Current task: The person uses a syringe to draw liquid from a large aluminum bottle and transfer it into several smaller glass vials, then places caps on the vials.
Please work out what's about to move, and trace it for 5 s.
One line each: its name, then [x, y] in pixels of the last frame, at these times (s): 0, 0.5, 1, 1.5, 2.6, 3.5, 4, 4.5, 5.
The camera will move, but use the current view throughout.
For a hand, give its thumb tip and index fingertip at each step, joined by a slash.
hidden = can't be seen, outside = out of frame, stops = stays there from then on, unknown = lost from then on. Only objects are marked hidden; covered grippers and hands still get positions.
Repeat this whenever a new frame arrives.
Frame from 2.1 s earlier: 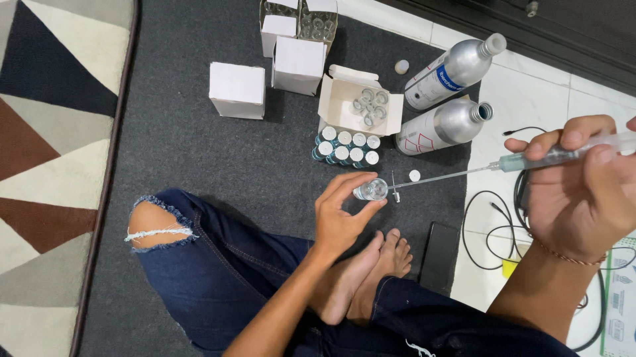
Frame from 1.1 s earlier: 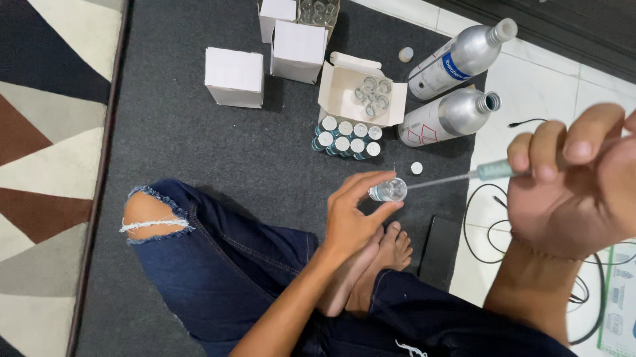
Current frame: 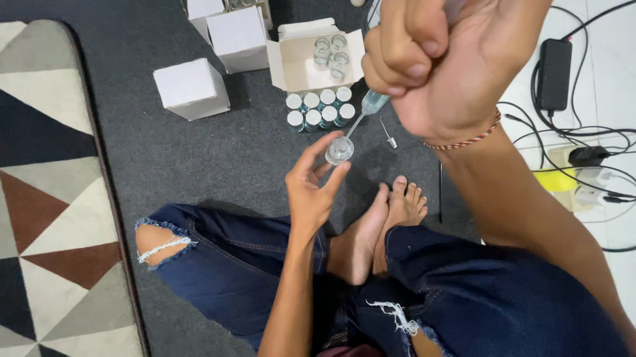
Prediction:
plastic syringe with long needle: [377, 99] [364, 116] [355, 121] [359, 121] [365, 122] [370, 124] [375, 126] [379, 127] [384, 127]
right hand: outside/[446, 47] [531, 6]/[445, 67] [494, 12]/[447, 70] [488, 24]/[454, 73] [508, 39]/[468, 81] [517, 43]/[476, 87] [528, 50]/[488, 89] [527, 49]/[496, 93] [525, 50]/[505, 93]

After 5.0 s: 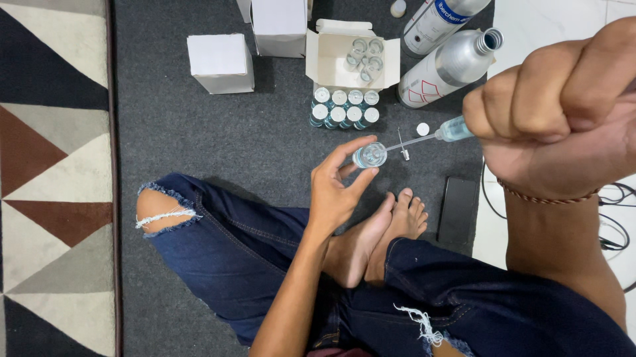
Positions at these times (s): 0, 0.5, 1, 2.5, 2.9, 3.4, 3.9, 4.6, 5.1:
right hand: outside/[583, 117] outside/[584, 121] outside/[583, 127] outside/[582, 127] outside/[582, 133] outside/[581, 131] outside/[579, 129] [617, 58]/[578, 84] [634, 49]/[597, 21]

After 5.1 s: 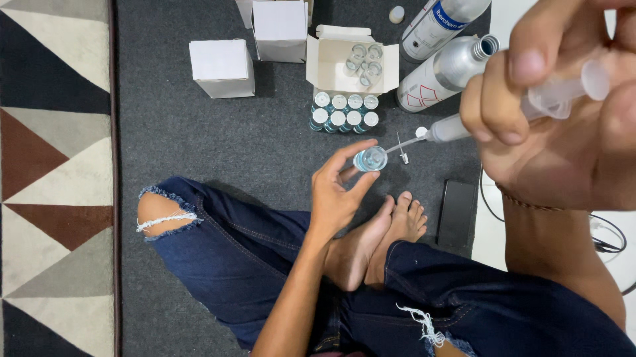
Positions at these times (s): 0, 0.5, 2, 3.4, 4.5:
small clear glass vial: [371, 160] [368, 160] [351, 160] [327, 170] [328, 170]
plastic syringe with long needle: [455, 127] [481, 95] hidden [509, 37] [509, 39]
left hand: [376, 172]/[372, 144] [374, 172]/[370, 145] [356, 171]/[353, 149] [330, 177]/[327, 163] [331, 177]/[327, 163]
right hand: [623, 58]/[587, 31] [613, 32]/[533, 13] unknown

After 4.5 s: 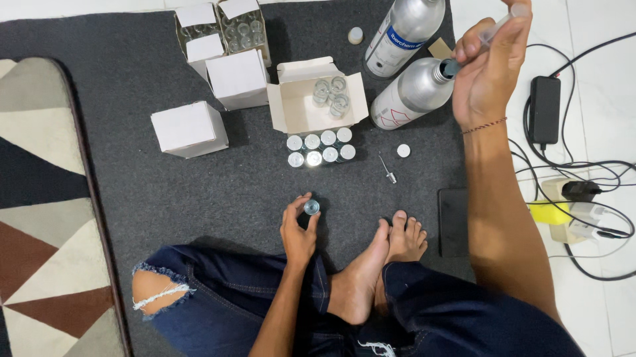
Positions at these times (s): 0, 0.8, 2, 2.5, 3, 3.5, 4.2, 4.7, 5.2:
small clear glass vial: [312, 207] [312, 208] [310, 208] [308, 208] [303, 207] [326, 195] [328, 189] [353, 196] [366, 205]
plastic syringe with long needle: [460, 61] [460, 60] [509, 39] [526, 45] [582, 39] [560, 101] [483, 152] [456, 160] [443, 195]
left hand: [317, 213]/[309, 200] [317, 214]/[309, 201] [316, 213]/[307, 201] [314, 213]/[304, 199] [310, 213]/[299, 197] [333, 204]/[322, 184] [338, 198]/[325, 177] [361, 206]/[351, 182] [373, 216]/[366, 191]
right hand: [521, 21]/outside [516, 13]/[495, 10] [530, 18]/outside [562, 21]/[593, 15] [632, 34]/[607, 12] [632, 117]/[587, 66] [548, 135]/[508, 121] [563, 142]/[525, 98] outside/[537, 146]

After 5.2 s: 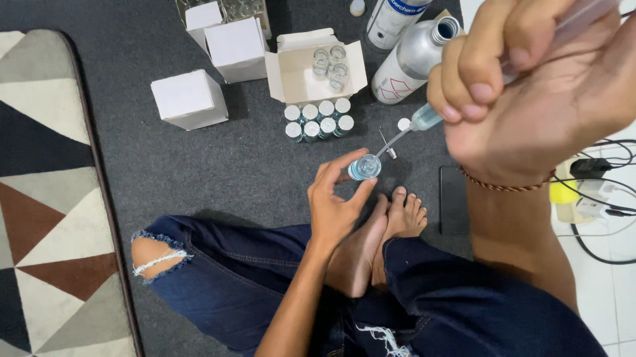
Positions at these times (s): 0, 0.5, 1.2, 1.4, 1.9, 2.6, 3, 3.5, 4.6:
plastic syringe with long needle: [429, 116] [441, 138] [450, 146] [452, 146] [457, 149] [456, 151] [458, 153] [459, 154] [462, 157]
right hand: outside/[528, 62] [569, 83]/[568, 112] [574, 117]/[583, 142] [574, 119]/[583, 148] [588, 124]/[579, 160] [592, 132]/[583, 163] [586, 135]/[579, 168] [577, 136]/[577, 171] [585, 142]/[580, 178]

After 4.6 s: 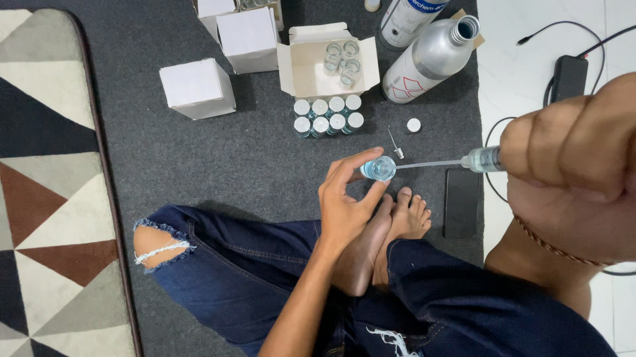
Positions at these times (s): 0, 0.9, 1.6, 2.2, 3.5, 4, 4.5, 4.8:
small clear glass vial: [379, 169] [381, 169] [382, 169] [382, 170] [381, 170] [383, 170] [365, 168] [342, 174]
plastic syringe with long needle: [486, 160] [489, 161] [491, 161] [492, 161] [530, 145] [600, 54] outside outside
left hand: [385, 177]/[380, 154] [385, 179]/[382, 155] [387, 178]/[384, 155] [387, 179]/[384, 155] [386, 180]/[383, 156] [388, 179]/[386, 155] [371, 179]/[366, 154] [347, 183]/[342, 163]
right hand: [626, 150]/[610, 187] [632, 162]/[624, 196] outside/[624, 195] outside/[628, 185] outside unknown

